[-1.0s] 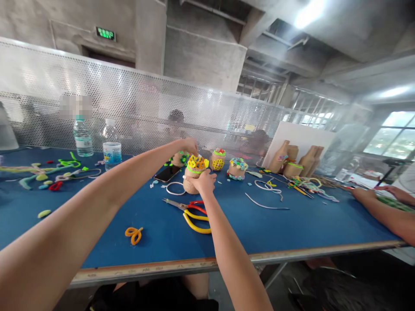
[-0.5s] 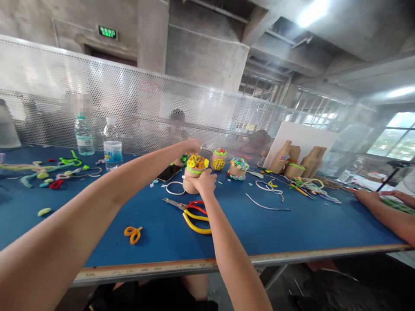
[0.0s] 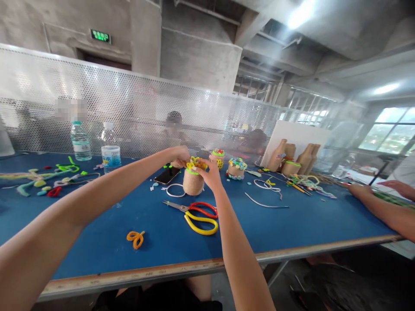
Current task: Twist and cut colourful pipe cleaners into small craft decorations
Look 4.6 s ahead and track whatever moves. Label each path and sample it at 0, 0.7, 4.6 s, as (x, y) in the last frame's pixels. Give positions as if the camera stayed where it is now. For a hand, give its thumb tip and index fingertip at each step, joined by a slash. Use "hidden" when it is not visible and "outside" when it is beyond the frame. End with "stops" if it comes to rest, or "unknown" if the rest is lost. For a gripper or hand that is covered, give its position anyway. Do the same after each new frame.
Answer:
right hand: (197, 167)/(198, 158) (202, 168)/(199, 164) (210, 155)/(206, 153)

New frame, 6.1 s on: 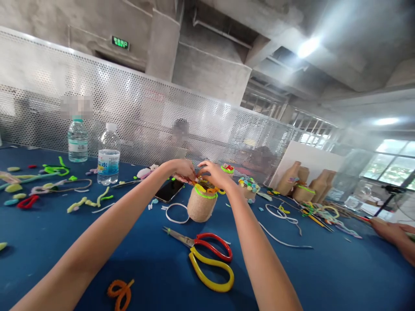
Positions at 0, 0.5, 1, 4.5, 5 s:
twine-wrapped jar with yellow and orange loops: (202, 202) (202, 202) (202, 201) (202, 201) (201, 185)
left hand: (198, 183)/(195, 184) (207, 180)/(200, 182) (202, 177)/(204, 174) unknown
right hand: (202, 177)/(196, 178) (206, 181)/(203, 181) (206, 178)/(211, 184) (225, 187)/(221, 177) (199, 201)/(204, 183)

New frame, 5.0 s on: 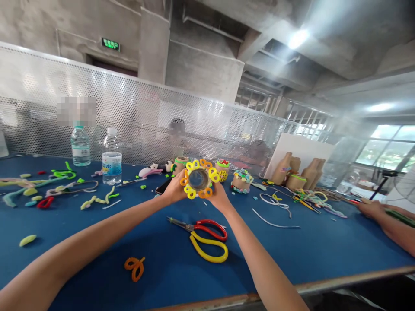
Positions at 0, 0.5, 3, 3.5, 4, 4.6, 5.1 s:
twine-wrapped jar with yellow and orange loops: (198, 180) (203, 183) (198, 190) (198, 194) (200, 190) (198, 196) (198, 192)
left hand: (195, 192)/(195, 175) (201, 187)/(203, 173) unknown
right hand: (197, 193)/(201, 177) (203, 185)/(204, 175) (232, 168)/(214, 169) (218, 162)/(201, 171) (226, 169)/(214, 169) (210, 159)/(201, 167) (206, 176)/(204, 175)

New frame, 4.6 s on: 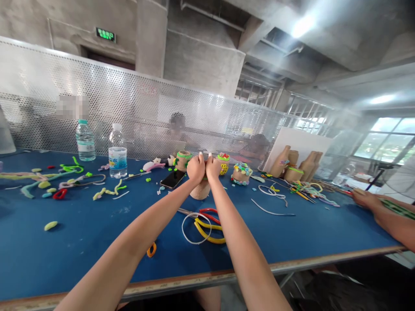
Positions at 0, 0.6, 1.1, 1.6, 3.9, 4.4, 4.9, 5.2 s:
lilac pipe cleaner: outside outside outside outside outside (5, 165) outside outside
pale yellow pipe cleaner: (23, 175) (23, 175) (23, 175) (23, 175) (23, 175) (24, 183) outside (18, 184)
pale pink pipe cleaner: hidden hidden hidden hidden hidden hidden (16, 183) (32, 188)
left hand: (201, 153)/(205, 162) (203, 167)/(207, 164) unknown
right hand: (212, 153)/(204, 160) (208, 168)/(206, 167) (210, 167)/(208, 167) (215, 155)/(208, 157) (232, 182)/(227, 177) (237, 184)/(232, 179) (237, 186)/(234, 182) (237, 188)/(233, 184)

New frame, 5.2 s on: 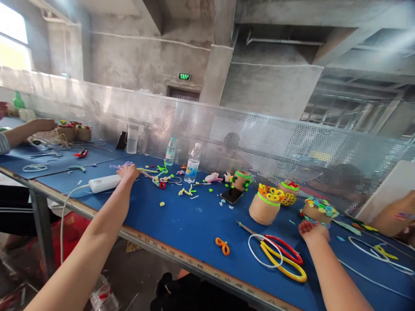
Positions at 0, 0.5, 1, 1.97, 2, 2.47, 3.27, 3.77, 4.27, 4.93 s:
lilac pipe cleaner: (123, 166) (125, 156) (145, 151) (239, 185) (239, 185) (241, 185) (243, 182) (238, 181) (241, 176) (239, 179)
pale yellow pipe cleaner: (145, 173) (152, 150) (118, 148) (203, 159) (204, 164) (229, 176) (206, 189) hidden hidden hidden
pale pink pipe cleaner: (149, 177) (149, 172) (147, 173) (220, 192) (220, 192) (230, 189) (193, 187) stops
left hand: (137, 171)/(135, 169) (140, 157)/(140, 157) (145, 147)/(143, 146) (208, 171)/(208, 172) (208, 172)/(207, 174) (220, 187)/(214, 192) (182, 162)/(181, 162) (224, 181)/(223, 183) (213, 175)/(213, 170) (232, 193)/(233, 193)

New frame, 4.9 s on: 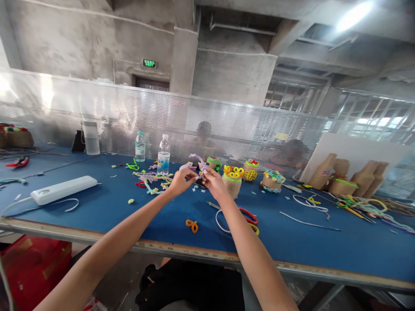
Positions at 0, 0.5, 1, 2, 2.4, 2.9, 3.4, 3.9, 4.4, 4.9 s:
lilac pipe cleaner: (201, 164) (200, 167) (210, 171) (198, 167) (193, 168) (192, 167) (191, 170) (193, 173) stops
left hand: (197, 178)/(198, 178) (171, 165)/(171, 165) (159, 171)/(161, 167) (194, 176)/(195, 176) (193, 176)/(196, 176) (193, 176)/(195, 177) (192, 176)/(193, 178) (190, 176)/(193, 176) (189, 176)/(191, 176) (193, 177)/(195, 178)
right hand: (203, 173)/(204, 171) (206, 171)/(207, 172) (208, 168)/(211, 175) (197, 175)/(197, 176) (196, 175)/(198, 176) (195, 176)/(197, 178) (195, 176)/(197, 178) (194, 178)/(194, 179) (193, 178)/(194, 179) (198, 175)/(197, 181)

